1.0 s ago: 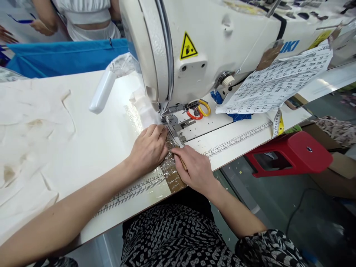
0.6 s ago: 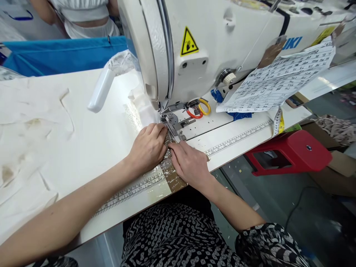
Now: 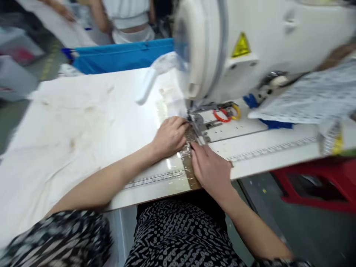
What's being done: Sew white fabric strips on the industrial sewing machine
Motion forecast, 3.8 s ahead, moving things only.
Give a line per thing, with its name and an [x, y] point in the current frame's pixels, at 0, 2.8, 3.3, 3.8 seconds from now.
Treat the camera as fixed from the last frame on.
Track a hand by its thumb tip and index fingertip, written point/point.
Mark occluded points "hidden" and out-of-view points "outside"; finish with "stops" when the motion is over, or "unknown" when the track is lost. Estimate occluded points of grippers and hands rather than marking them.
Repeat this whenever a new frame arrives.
wooden-handled awl: hidden hidden [270, 222] [282, 233]
sheer white fabric piece: [175, 105] [169, 101] stops
long curved white fabric piece: hidden [133, 249] [201, 186] [204, 183]
left hand: [184, 133]/[189, 125] [147, 252]/[151, 239] [178, 145]/[180, 145] [185, 148]/[184, 133]

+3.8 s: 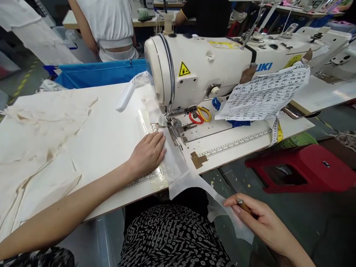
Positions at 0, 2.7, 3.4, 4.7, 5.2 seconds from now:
wooden-handled awl: [244, 205] [223, 197] [218, 192] [195, 161] [197, 175]
long curved white fabric piece: [184, 177] [180, 168] [182, 159] [183, 153] [181, 167]
left hand: [166, 148]/[165, 136] [172, 142]/[173, 136] [174, 143]/[174, 134] [170, 139]/[172, 134] [169, 141]/[171, 133]
right hand: [230, 203]/[223, 208] [214, 203]/[209, 204] [211, 192]/[200, 192] [190, 164]/[183, 161] [189, 174]/[184, 173]

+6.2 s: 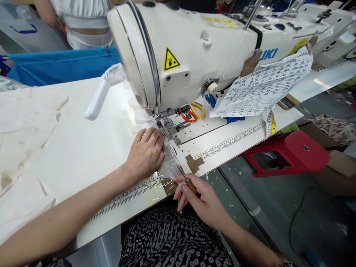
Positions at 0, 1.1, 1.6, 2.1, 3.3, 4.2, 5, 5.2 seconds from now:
wooden-handled awl: [188, 182] hidden hidden hidden [172, 142] [174, 149] [197, 200] [199, 199]
long curved white fabric piece: [168, 162] [169, 143] [167, 147] [179, 176] [169, 162] [175, 173] [187, 200] [188, 199]
left hand: [162, 147]/[165, 135] [159, 133]/[162, 135] [156, 134]/[164, 131] [158, 137]/[160, 135] [161, 133]/[159, 134] [160, 142]/[164, 139] [156, 147]/[166, 138] [154, 146]/[166, 138]

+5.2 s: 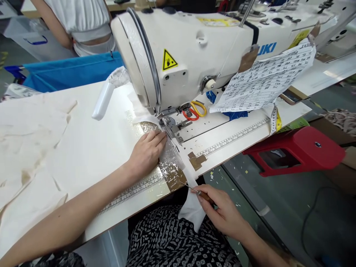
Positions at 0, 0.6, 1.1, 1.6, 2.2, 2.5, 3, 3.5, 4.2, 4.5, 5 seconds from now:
wooden-handled awl: [201, 194] [199, 183] [201, 173] [195, 162] [187, 155] [184, 151] [180, 148] [163, 156] [174, 141] stops
long curved white fabric piece: [190, 194] [183, 198] [182, 180] [178, 171] [175, 167] [174, 166] [171, 166] [161, 163] [163, 150] stops
left hand: [157, 144]/[168, 136] [151, 143]/[166, 134] [155, 139]/[167, 131] [155, 135]/[165, 130] [155, 135]/[165, 130] [157, 138]/[165, 133] [158, 139]/[165, 135] [161, 136]/[164, 132] [160, 128]/[160, 131] stops
right hand: [200, 196]/[191, 193] [192, 190]/[188, 191] [194, 176]/[187, 177] [189, 167]/[183, 166] [183, 158]/[176, 156] [180, 155]/[174, 153] [176, 151]/[171, 149] [168, 159]/[157, 152] [177, 145]/[174, 142] stops

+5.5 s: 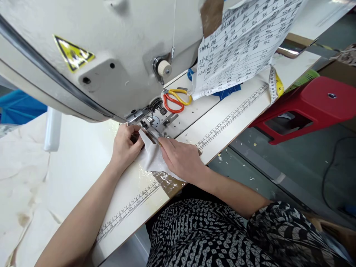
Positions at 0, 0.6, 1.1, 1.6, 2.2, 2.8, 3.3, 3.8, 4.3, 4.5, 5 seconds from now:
wooden-handled awl: [159, 142] [159, 142] [168, 153] [183, 175] [181, 170] [174, 163] [166, 158] [166, 159] [164, 163] [165, 165] [197, 155]
long curved white fabric piece: [152, 156] [152, 156] [158, 164] [168, 173] [167, 168] [168, 162] [160, 154] [155, 159] [157, 157] [157, 160] [160, 153]
left hand: [143, 134]/[142, 133] [142, 133]/[139, 137] [143, 143]/[151, 139] [152, 149]/[154, 137] [152, 150]/[153, 136] [159, 158]/[157, 140] [155, 154]/[155, 137] [142, 147]/[148, 135] [157, 155]/[153, 138] [153, 154]/[151, 137] [156, 155]/[156, 139]
right hand: [163, 147]/[159, 141] [164, 147]/[159, 142] [174, 158]/[168, 152] [190, 179]/[181, 177] [188, 173]/[181, 172] [182, 168]/[176, 165] [172, 162]/[169, 160] [168, 165]/[166, 160] [167, 166]/[165, 166] [167, 167]/[165, 168] [196, 159]/[193, 158]

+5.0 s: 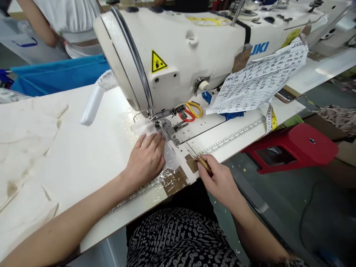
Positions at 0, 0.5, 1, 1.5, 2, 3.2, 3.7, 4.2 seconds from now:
wooden-handled awl: [201, 161] [202, 161] [201, 161] [198, 161] [168, 159] hidden hidden hidden
long curved white fabric piece: [167, 152] [148, 130] [144, 128] [142, 124] [138, 117] hidden hidden hidden
left hand: [163, 153]/[165, 139] [167, 153]/[165, 139] [163, 154]/[165, 140] [163, 151]/[164, 138] [159, 145]/[159, 135] unknown
right hand: [200, 164]/[197, 163] [200, 164]/[197, 163] [199, 164]/[197, 165] [196, 164]/[192, 152] [163, 157]/[160, 153] [156, 172]/[151, 164] unknown

